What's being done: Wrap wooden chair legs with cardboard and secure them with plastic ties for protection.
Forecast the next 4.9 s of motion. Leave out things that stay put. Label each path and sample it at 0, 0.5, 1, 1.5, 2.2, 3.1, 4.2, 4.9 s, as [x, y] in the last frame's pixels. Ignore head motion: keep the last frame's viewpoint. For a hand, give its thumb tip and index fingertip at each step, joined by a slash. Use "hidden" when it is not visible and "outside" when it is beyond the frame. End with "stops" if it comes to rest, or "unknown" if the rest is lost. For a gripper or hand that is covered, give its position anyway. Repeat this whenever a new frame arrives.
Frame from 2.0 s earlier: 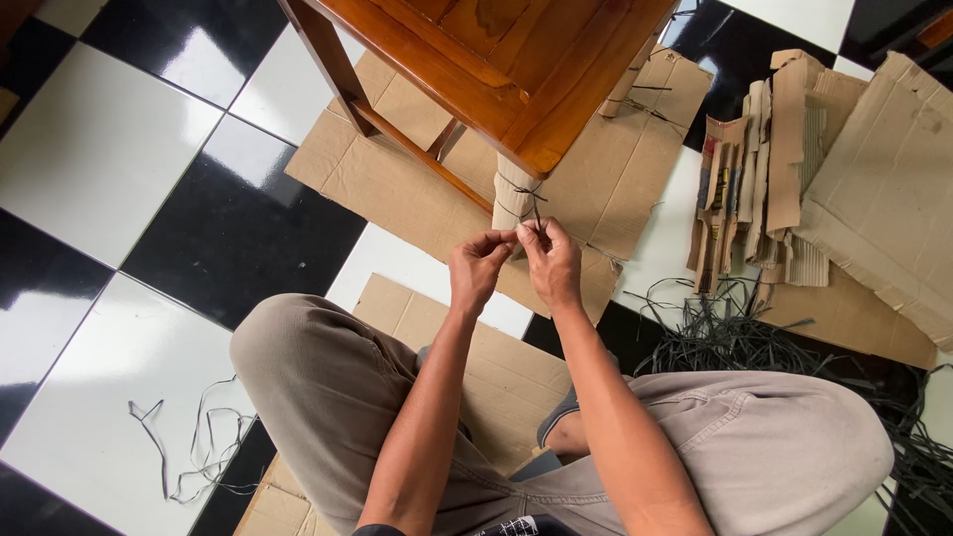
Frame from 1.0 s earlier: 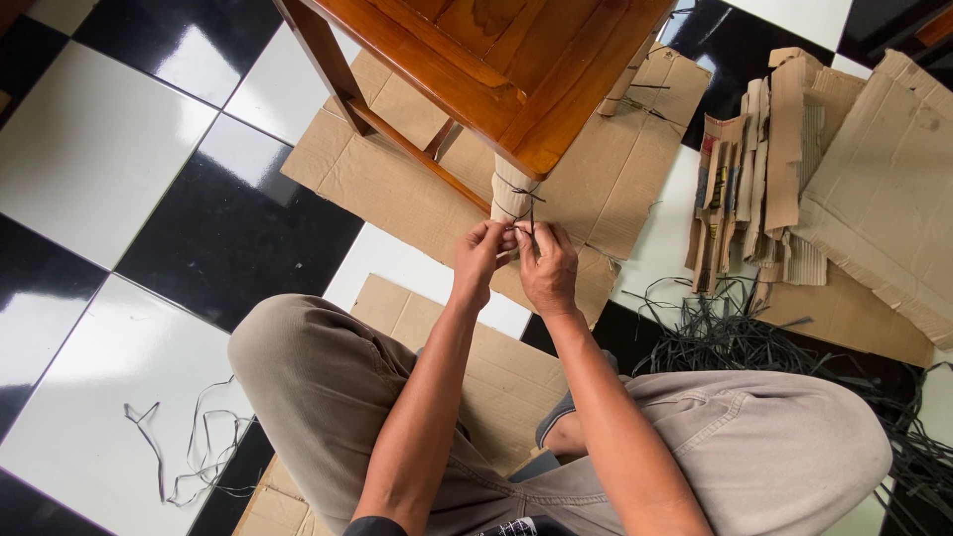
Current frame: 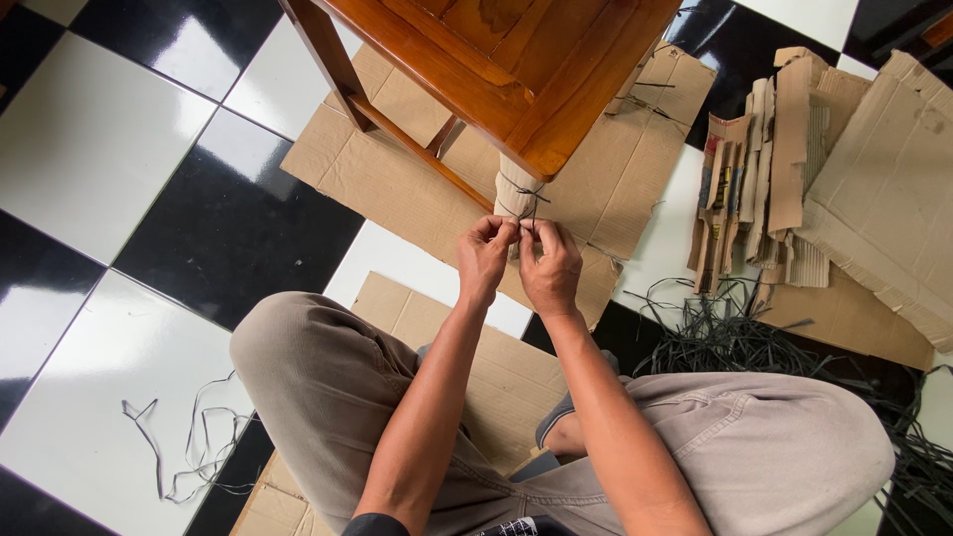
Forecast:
left hand: [515, 223]/[518, 226] [510, 227]/[514, 233] [513, 237]/[513, 223] [512, 230]/[514, 225] [496, 221]/[497, 218] [518, 225]/[516, 223] [521, 306]/[518, 306] [544, 335]/[541, 332]
right hand: [525, 230]/[521, 227] [522, 232]/[517, 228] [523, 230]/[520, 228] [524, 229]/[522, 229] [533, 227]/[536, 230] [526, 239]/[528, 242] [548, 293]/[545, 292] [620, 334]/[634, 335]

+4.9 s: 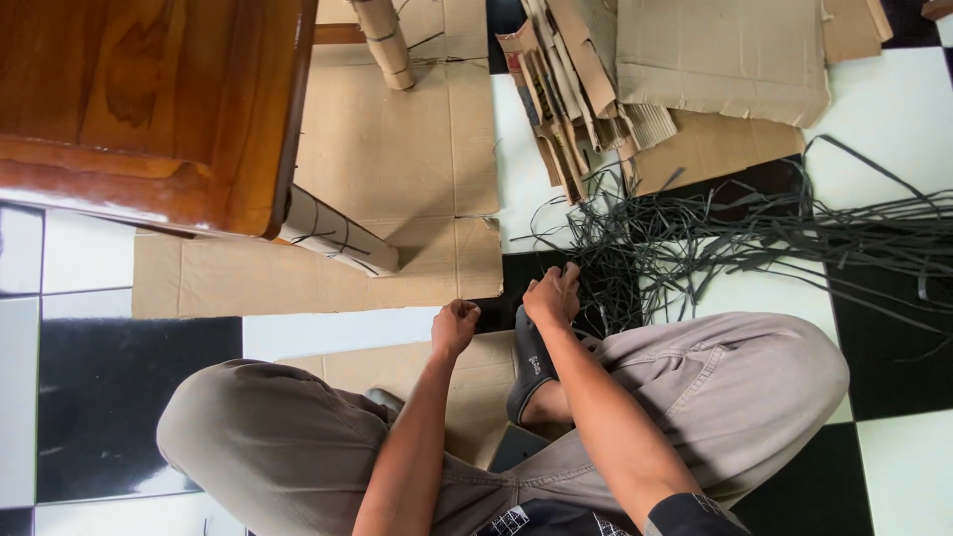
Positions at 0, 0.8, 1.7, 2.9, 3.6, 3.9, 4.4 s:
black plastic tie: [567, 261] [465, 283] [430, 304] [371, 227] [384, 260] [385, 279] [387, 277]
left hand: [478, 313]/[475, 311] [455, 278]/[461, 282] [409, 289]/[406, 283] [343, 243]/[342, 234] [370, 273]/[371, 274] [377, 277]/[375, 273] [392, 267]/[390, 266]
right hand: [537, 280]/[554, 273] [469, 300]/[459, 292] [444, 305]/[444, 303] [388, 211]/[385, 214] [401, 250]/[403, 253] [391, 280]/[391, 285] [386, 289]/[386, 298]

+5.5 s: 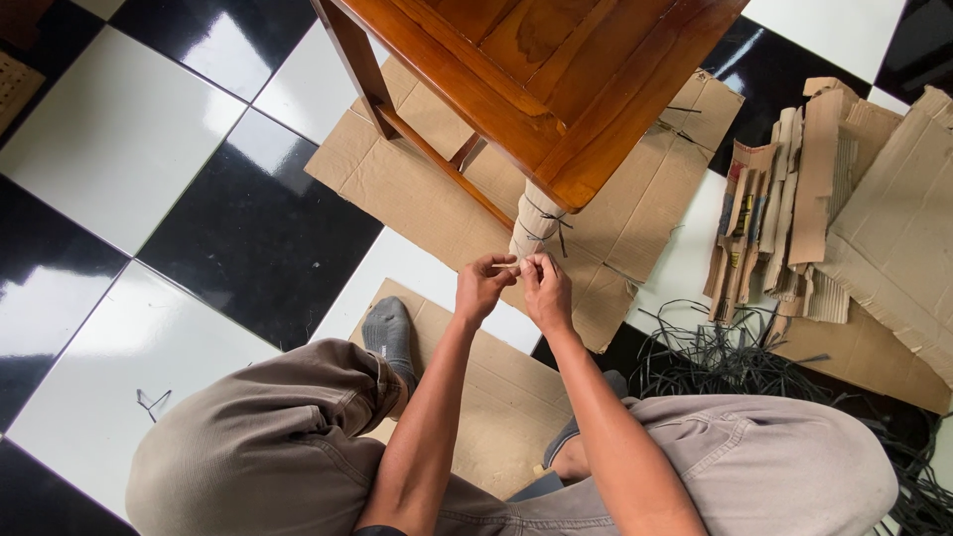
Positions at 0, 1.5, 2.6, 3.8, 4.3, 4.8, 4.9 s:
left hand: [516, 274]/[514, 258] [525, 258]/[519, 257] [512, 250]/[510, 252] [506, 254]/[506, 255] [522, 261]/[521, 263] stops
right hand: [522, 262]/[524, 266] [531, 266]/[525, 261] [541, 262]/[548, 262] [539, 266]/[544, 267] [533, 266]/[533, 259] stops

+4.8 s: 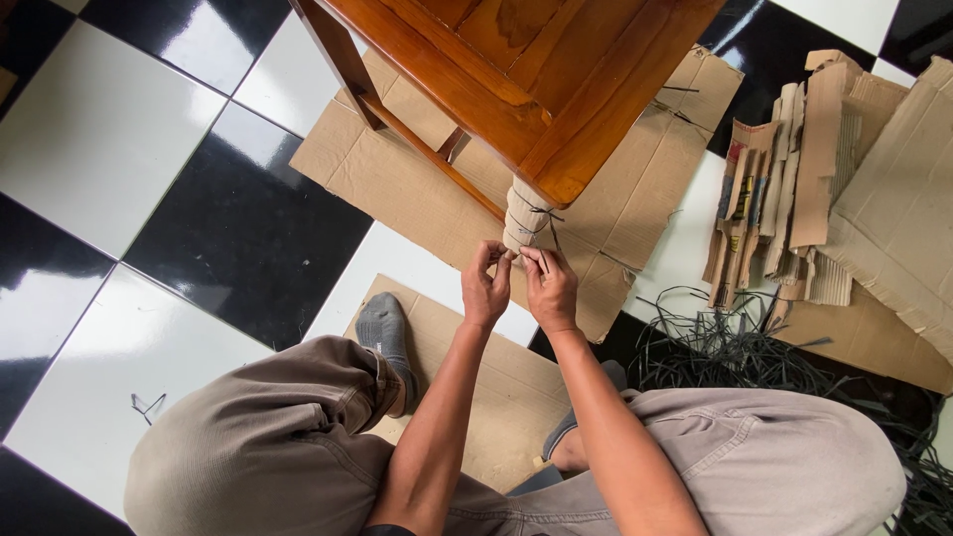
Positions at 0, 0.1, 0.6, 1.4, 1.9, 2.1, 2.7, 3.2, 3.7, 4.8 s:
right hand: [526, 257]/[519, 250] [525, 258]/[519, 252] [524, 254]/[522, 253] [527, 255]/[526, 253] [530, 257]/[527, 252] [526, 256]/[525, 249] [523, 257]/[521, 252] [524, 257]/[522, 254] [529, 256]/[531, 254] [528, 268]/[528, 272]

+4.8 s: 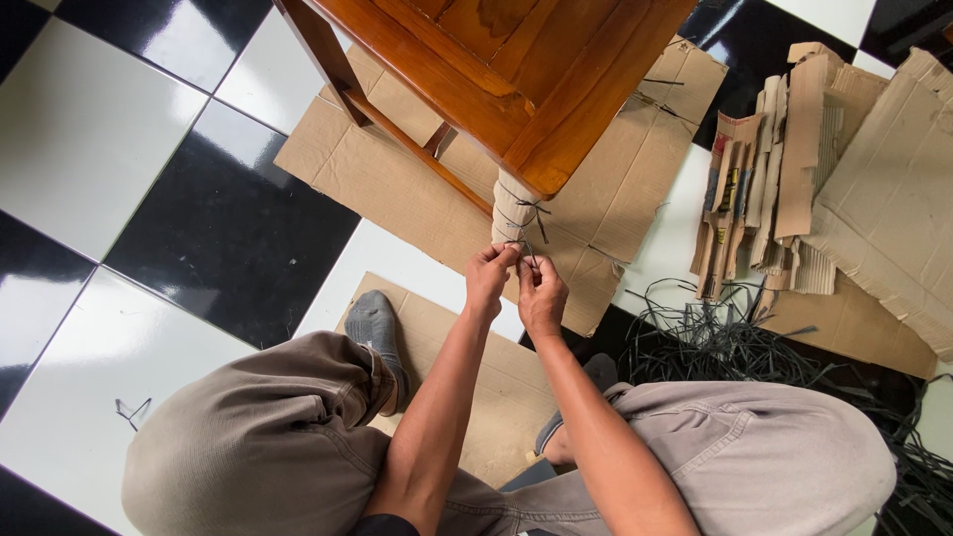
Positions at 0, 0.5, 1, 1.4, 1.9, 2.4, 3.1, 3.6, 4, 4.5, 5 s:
black plastic tie: hidden hidden hidden hidden [636, 340] [589, 302] [538, 299] [505, 295] [497, 287] [474, 255] [500, 223]
left hand: [518, 248]/[517, 248] [517, 250]/[516, 249] [512, 265]/[512, 271] [519, 300]/[517, 301] [526, 317]/[523, 317] [553, 305]/[549, 308] [538, 293]/[536, 293] [504, 292]/[502, 292] [488, 272]/[484, 278] [480, 251]/[479, 252] [492, 217]/[495, 203]
right hand: [522, 262]/[522, 266] [518, 265]/[516, 271] [524, 285]/[522, 291] [561, 301]/[560, 298] [615, 338]/[617, 337] [586, 299]/[585, 293] [550, 297]/[544, 297] [514, 296]/[513, 306] [513, 294]/[513, 301] [584, 267]/[585, 270] [538, 203]/[545, 207]

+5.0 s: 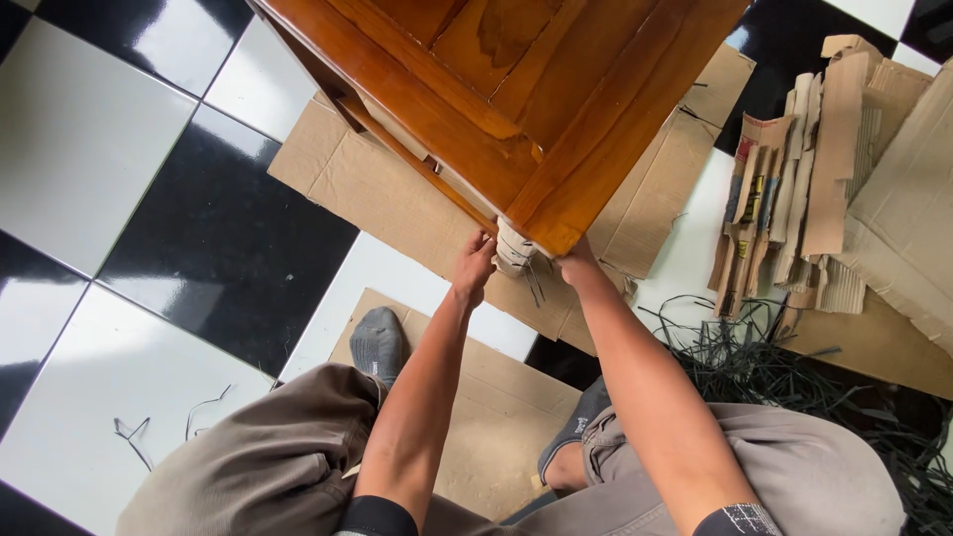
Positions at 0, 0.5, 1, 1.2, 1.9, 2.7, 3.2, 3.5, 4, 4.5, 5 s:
black plastic tie: [506, 243] [498, 244] [516, 277] [516, 284] [523, 302] [518, 303] [513, 294] stops
left hand: [498, 239]/[502, 223] [496, 245]/[495, 247] [498, 282]/[496, 283] [504, 288]/[500, 286] [526, 300]/[523, 298] [522, 311]/[520, 303] [512, 303]/[511, 302] [517, 294]/[514, 295] [512, 288]/[516, 287] [517, 306]/[518, 286] [508, 294]/[507, 290]
right hand: [547, 221]/[553, 224] [551, 230]/[559, 219] [541, 276]/[539, 283] [535, 291]/[531, 298] [521, 316]/[518, 322] [519, 294]/[518, 295] [524, 303]/[517, 296] [523, 299]/[519, 297] [524, 295]/[525, 293] [527, 300]/[523, 298] [531, 294]/[532, 288]

